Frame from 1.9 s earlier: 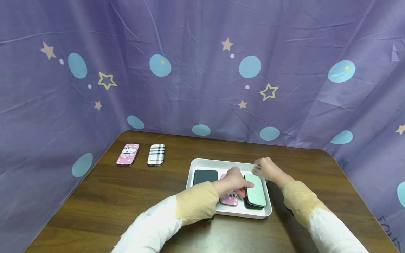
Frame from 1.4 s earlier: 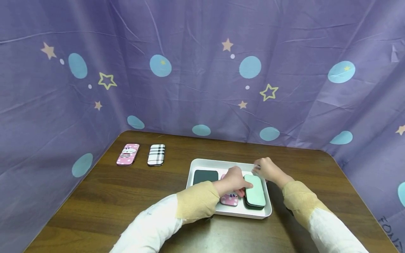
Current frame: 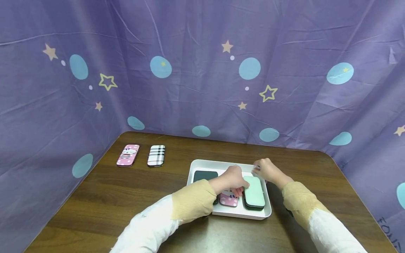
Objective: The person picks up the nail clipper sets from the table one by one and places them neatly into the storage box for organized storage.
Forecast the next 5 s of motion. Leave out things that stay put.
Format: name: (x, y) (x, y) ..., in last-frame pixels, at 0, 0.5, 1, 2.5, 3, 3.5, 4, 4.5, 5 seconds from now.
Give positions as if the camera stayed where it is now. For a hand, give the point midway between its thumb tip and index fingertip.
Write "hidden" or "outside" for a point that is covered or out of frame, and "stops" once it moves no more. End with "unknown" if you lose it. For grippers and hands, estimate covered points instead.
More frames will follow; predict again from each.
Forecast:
left hand: (241, 188) (242, 187) (239, 184) (206, 171) (190, 162) (175, 155) (164, 151) (154, 150) (150, 150)

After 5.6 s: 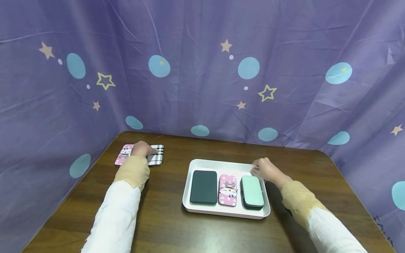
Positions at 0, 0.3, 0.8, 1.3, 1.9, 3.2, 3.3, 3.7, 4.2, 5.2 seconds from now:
white plaid nail clipper case: (155, 155) (155, 155) (155, 155) (156, 155) (155, 155) (159, 152) (160, 151) (165, 148) (173, 147) (189, 148)
left hand: (147, 151) (146, 152) (146, 151) (146, 151) (148, 152) (151, 150) (152, 150) (157, 147) (165, 146) (181, 146)

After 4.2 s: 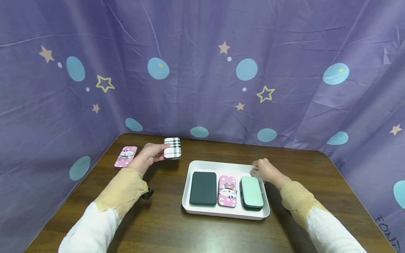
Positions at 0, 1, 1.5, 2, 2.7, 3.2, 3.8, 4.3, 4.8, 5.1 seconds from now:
white plaid nail clipper case: (173, 148) (188, 149) (197, 153) (207, 159) (222, 169) (227, 177) (228, 185) (229, 188) stops
left hand: (164, 147) (181, 147) (189, 151) (200, 156) (214, 165) (219, 173) (222, 181) (221, 185) stops

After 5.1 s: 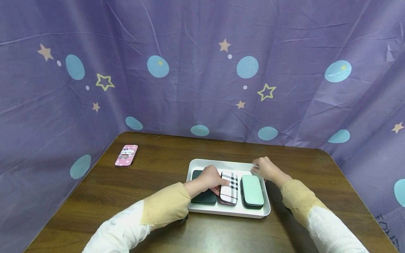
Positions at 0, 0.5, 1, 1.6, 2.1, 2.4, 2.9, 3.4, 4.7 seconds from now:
left hand: (221, 185) (219, 184) (219, 184) (219, 185) (216, 185) (214, 179) (205, 170) (196, 164) (151, 154)

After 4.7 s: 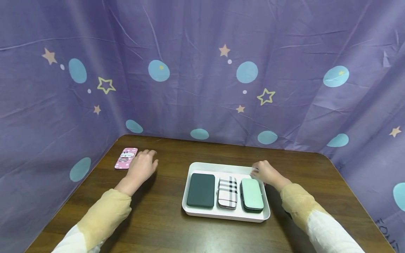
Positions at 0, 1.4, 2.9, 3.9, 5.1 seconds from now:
pink cartoon nail clipper case: (126, 158) (126, 158) (128, 158) (127, 158) (134, 155)
left hand: (151, 157) (123, 157) (119, 159) (116, 159) (125, 156)

